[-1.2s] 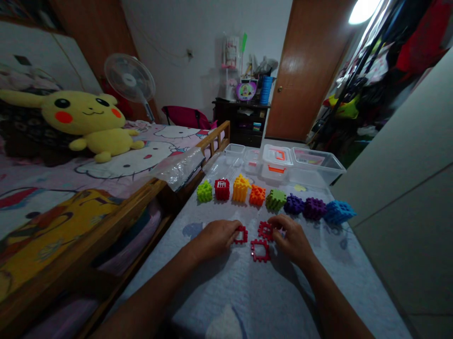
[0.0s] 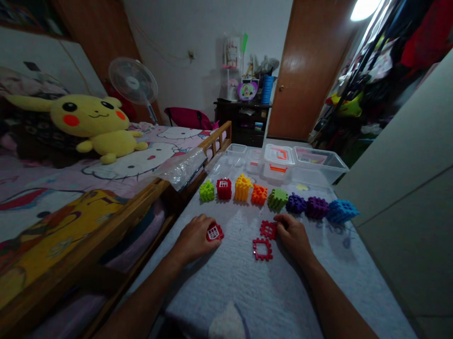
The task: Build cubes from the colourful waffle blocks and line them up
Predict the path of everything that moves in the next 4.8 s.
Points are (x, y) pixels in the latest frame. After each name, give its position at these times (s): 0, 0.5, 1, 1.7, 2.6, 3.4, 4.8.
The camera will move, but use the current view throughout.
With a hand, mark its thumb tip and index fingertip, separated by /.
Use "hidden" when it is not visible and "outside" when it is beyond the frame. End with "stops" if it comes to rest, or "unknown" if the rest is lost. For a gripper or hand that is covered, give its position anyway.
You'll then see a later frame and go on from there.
red waffle tile with white window: (214, 233) (219, 236) (253, 245) (257, 248) (254, 237) (224, 190) (223, 180)
left hand: (218, 241)/(216, 229) (222, 244)/(222, 233) (254, 259)/(258, 239) (259, 260)/(259, 244) (254, 255)/(258, 229) (227, 202)/(227, 188) (225, 192)/(228, 177)
right hand: (279, 224)/(273, 220) (279, 224)/(273, 220) (280, 224)/(272, 220) (272, 241)/(267, 217) (274, 239)/(263, 216) (273, 236)/(263, 218) (271, 232)/(262, 219)

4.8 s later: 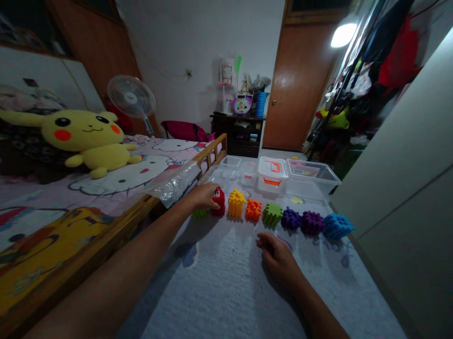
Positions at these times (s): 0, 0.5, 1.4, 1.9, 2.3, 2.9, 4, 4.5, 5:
clear plastic clamshell box: (219, 177) (219, 177) (219, 177) (210, 171) (201, 166) (227, 231) (253, 282) (249, 285) (254, 287)
left hand: (218, 208)/(221, 192) (196, 181)/(199, 181) (198, 178)/(199, 180) unknown
right hand: (267, 251)/(257, 237) (266, 252)/(258, 237) (266, 251)/(258, 238) (266, 252)/(258, 238) (266, 252)/(258, 238) (263, 246)/(259, 237) (282, 237)/(276, 232) (286, 243)/(280, 241) (279, 245)/(274, 243)

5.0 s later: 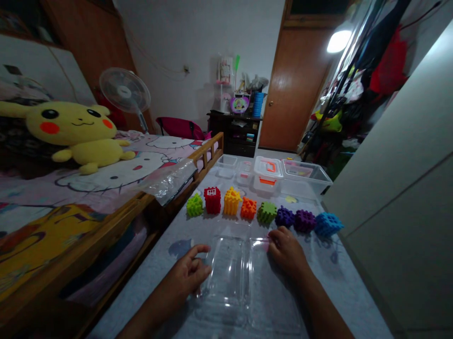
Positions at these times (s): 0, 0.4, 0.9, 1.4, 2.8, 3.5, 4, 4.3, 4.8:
clear plastic clamshell box: (248, 282) (250, 280) (253, 283) (270, 303) stops
blue waffle block cube: (328, 224) (328, 224) (328, 224) (328, 224) (328, 224) (332, 227) (347, 237) (304, 242) (252, 252)
left hand: (210, 264)/(211, 252) (218, 224)/(218, 218) (226, 229)/(227, 223) (231, 233)/(231, 227) (234, 230)/(234, 226) (234, 230)/(234, 227) (234, 231)/(235, 229) (228, 229)/(232, 225) (250, 278)/(242, 223)
right hand: (273, 242)/(268, 241) (275, 245)/(268, 242) (276, 246)/(270, 247) (291, 248)/(284, 252) unknown

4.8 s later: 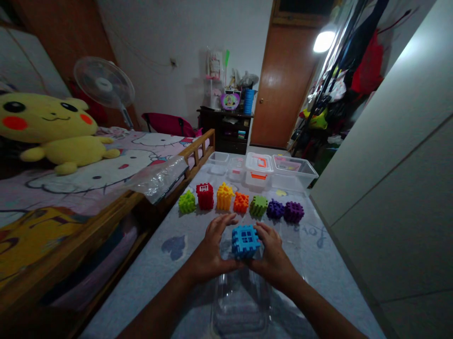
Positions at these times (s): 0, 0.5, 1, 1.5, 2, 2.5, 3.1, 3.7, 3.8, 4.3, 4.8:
blue waffle block cube: (245, 242) (243, 243) (242, 248) (241, 246) (240, 245) (239, 246) (242, 244) (249, 237) (253, 230) (228, 206) (206, 213)
left hand: (243, 266)/(235, 216) (246, 260)/(245, 224) (235, 261)/(246, 235) (238, 262)/(246, 238) (236, 260)/(242, 237) (236, 260)/(243, 239) (243, 258)/(248, 233) (251, 252)/(255, 226) (253, 245)/(257, 221) (230, 218)/(234, 202) (208, 224)/(210, 215)
right hand: (247, 261)/(246, 231) (247, 263)/(245, 233) (244, 263)/(242, 240) (245, 256)/(245, 244) (241, 259)/(243, 243) (238, 261)/(242, 243) (241, 261)/(242, 237) (251, 251)/(248, 226) (252, 245)/(251, 223) (225, 220)/(229, 207) (205, 229)/(208, 216)

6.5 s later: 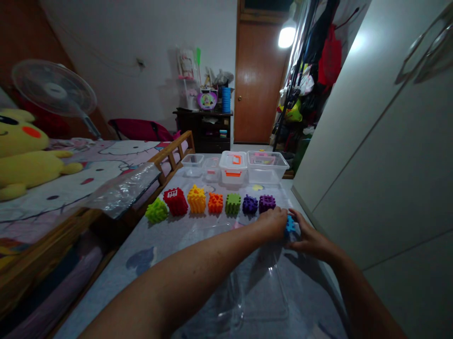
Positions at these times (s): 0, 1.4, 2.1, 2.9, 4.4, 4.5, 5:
blue waffle block cube: (291, 227) (252, 225) stops
dark indigo waffle block cube: (250, 204) (250, 204) (245, 205) (248, 192) (200, 250) (199, 249) (196, 247)
left hand: (286, 239)/(287, 216) (191, 229)/(192, 227) (191, 231)/(193, 229) (191, 232)/(193, 229) (191, 234)/(194, 232) stops

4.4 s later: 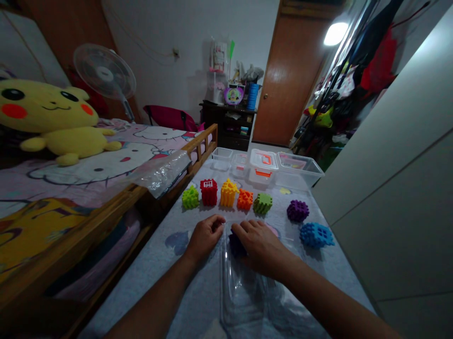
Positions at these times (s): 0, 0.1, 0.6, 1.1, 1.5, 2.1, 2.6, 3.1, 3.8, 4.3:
orange waffle block cube: (245, 200) (245, 200) (245, 200) (245, 200) (241, 200) (241, 201) (245, 192) (258, 235) (249, 274) (244, 276)
right hand: (241, 256)/(234, 235) (242, 260)/(234, 234) (246, 210)/(244, 185) (245, 212)/(239, 189) (244, 211)/(240, 192) (245, 211)/(238, 191) (246, 201)/(243, 183) (260, 248)/(245, 206) (255, 289)/(245, 265) (248, 281)/(239, 262)

